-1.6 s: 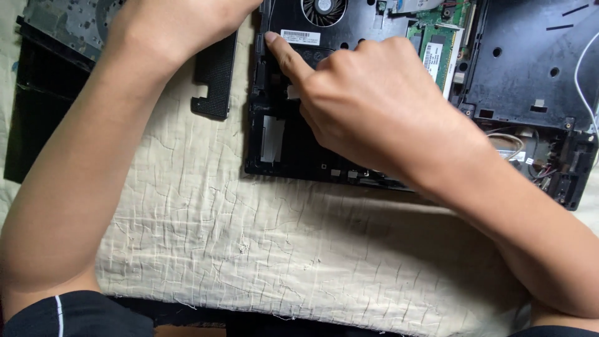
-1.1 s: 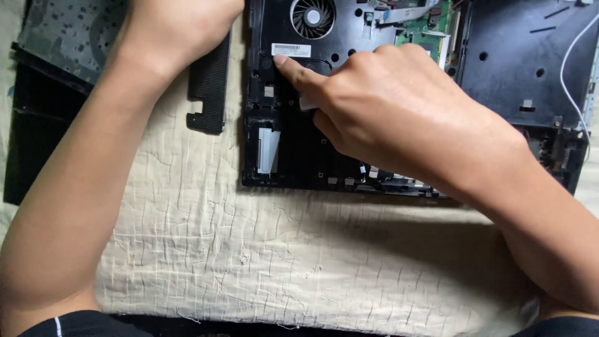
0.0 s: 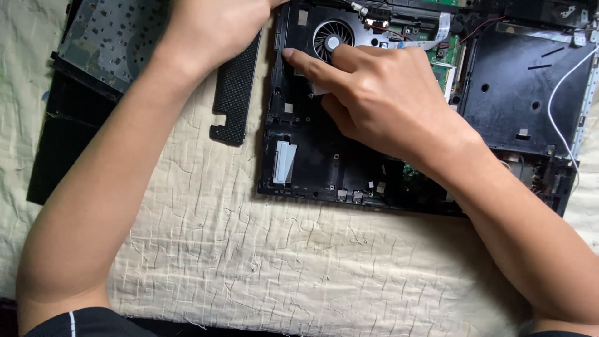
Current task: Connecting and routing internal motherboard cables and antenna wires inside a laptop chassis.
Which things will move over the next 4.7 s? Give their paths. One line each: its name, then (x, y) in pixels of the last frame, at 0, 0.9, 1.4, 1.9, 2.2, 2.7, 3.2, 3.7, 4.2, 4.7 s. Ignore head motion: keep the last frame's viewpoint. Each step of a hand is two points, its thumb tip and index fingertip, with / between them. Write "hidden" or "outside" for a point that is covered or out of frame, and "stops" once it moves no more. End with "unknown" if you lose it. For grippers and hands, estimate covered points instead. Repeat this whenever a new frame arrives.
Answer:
white precision screwdriver: (318, 89) (302, 86) (296, 75) (295, 81) (302, 78) (333, 85) (338, 86) (334, 90) (333, 89) (327, 90)
thin black antenna wire: hidden outside outside outside outside outside outside (295, 0) (284, 0) (294, 1)
left hand: (287, 0)/outside outside outside outside outside outside outside (285, 1)/outside (271, 4)/outside (282, 7)/outside
right hand: (332, 79)/(291, 50) (322, 83)/(294, 25) (309, 83)/(292, 19) (305, 79)/(294, 20) (319, 76)/(302, 14) (345, 77)/(308, 32) (346, 73)/(313, 31) (345, 81)/(309, 47) (346, 81)/(312, 45) (340, 86)/(312, 44)

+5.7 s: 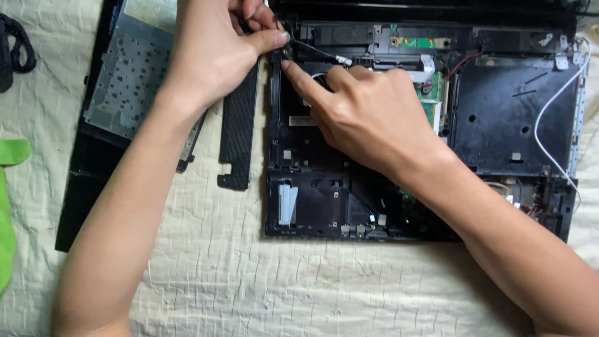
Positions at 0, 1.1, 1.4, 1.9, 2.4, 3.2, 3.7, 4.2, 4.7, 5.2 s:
white precision screwdriver: hidden (311, 92) (327, 76) (319, 90) (313, 87) (310, 92) (319, 86) (325, 83) (324, 78) hidden
left hand: (279, 38)/(254, 31) (268, 26)/(262, 33) (265, 22)/(262, 22) (276, 24)/(265, 20) (278, 26)/(269, 25) (278, 27)/(273, 27) (283, 31)/(266, 27) (278, 33)/(264, 26) (267, 33)/(263, 32) (263, 32)/(253, 23)
right hand: (316, 93)/(290, 56) (326, 86)/(293, 64) (334, 84)/(302, 65) (328, 83)/(293, 67) (328, 81)/(302, 65) (321, 85)/(294, 66) (333, 83)/(300, 64) (338, 83)/(307, 68) (334, 79)/(291, 57) (319, 77)/(283, 45)

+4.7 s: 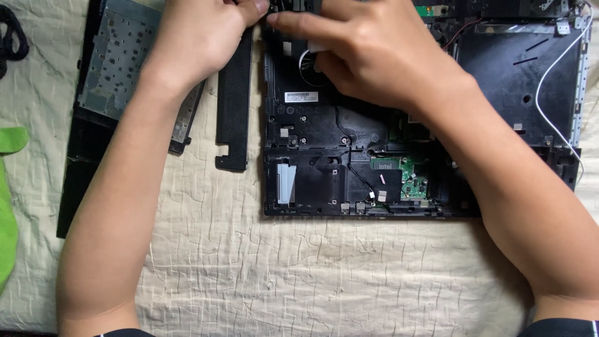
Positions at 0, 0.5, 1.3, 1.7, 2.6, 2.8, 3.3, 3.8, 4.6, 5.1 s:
white precision screwdriver: (316, 46) hidden hidden hidden hidden hidden hidden hidden hidden (390, 65)
thin black antenna wire: (271, 7) (267, 9) (276, 11) (271, 8) (266, 20) (263, 23) (263, 26) (262, 18) (265, 19) (268, 20)
left hand: (257, 2)/(253, 2) (252, 1)/outside outside (253, 5)/(251, 7) (253, 23)/(248, 31) (249, 27)/(249, 34) (246, 27)/(246, 29) (251, 8)/(248, 2) unknown
right hand: (327, 47)/(281, 24) (312, 46)/(272, 11) (308, 44)/(275, 12) (310, 39)/(278, 8) (310, 47)/(277, 15) (309, 51)/(276, 14) (308, 53)/(273, 18) (307, 48)/(277, 15) (320, 56)/(281, 21) (392, 86)/(398, 73)

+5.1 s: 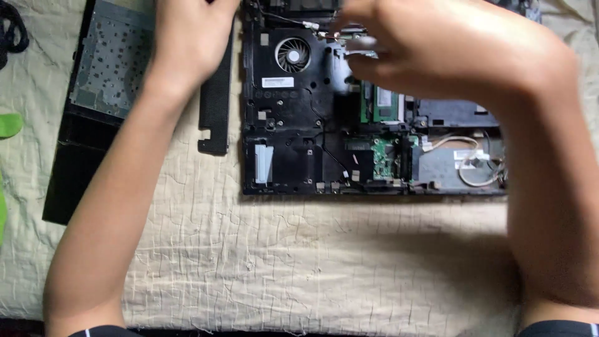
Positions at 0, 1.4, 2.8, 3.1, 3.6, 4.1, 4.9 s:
white precision screwdriver: (361, 44) (446, 183) (447, 184) (440, 185) (429, 181) (431, 175) (432, 177)
left hand: outside/(221, 12) (348, 197)/(369, 150) (384, 236)/(365, 245) (378, 236)/(366, 237) (363, 231)/(354, 235) (364, 229)/(356, 232) (367, 214)/(352, 211)
right hand: (364, 64)/(370, 52) (428, 179)/(434, 180) (428, 182)/(431, 179) (421, 184)/(422, 181) (412, 182)/(411, 177) (416, 175)/(418, 170) (417, 175)/(419, 171)

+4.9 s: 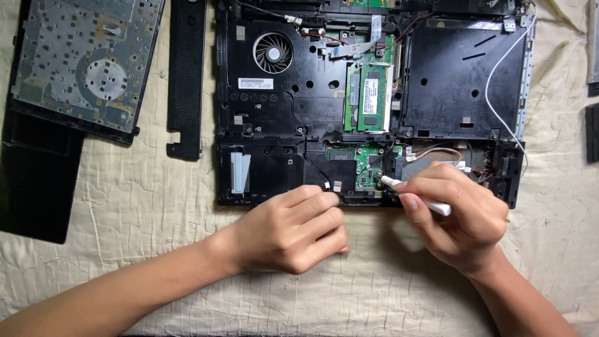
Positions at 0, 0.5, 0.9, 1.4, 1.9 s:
left hand: (349, 235)/(333, 231) (346, 238)/(314, 245) (346, 237)/(340, 242) (345, 226)/(355, 220) (343, 228)/(359, 213)
right hand: (403, 192)/(405, 189) (406, 189)/(410, 190) (402, 189)/(407, 186) (398, 189)/(398, 184) (390, 197)/(399, 185)

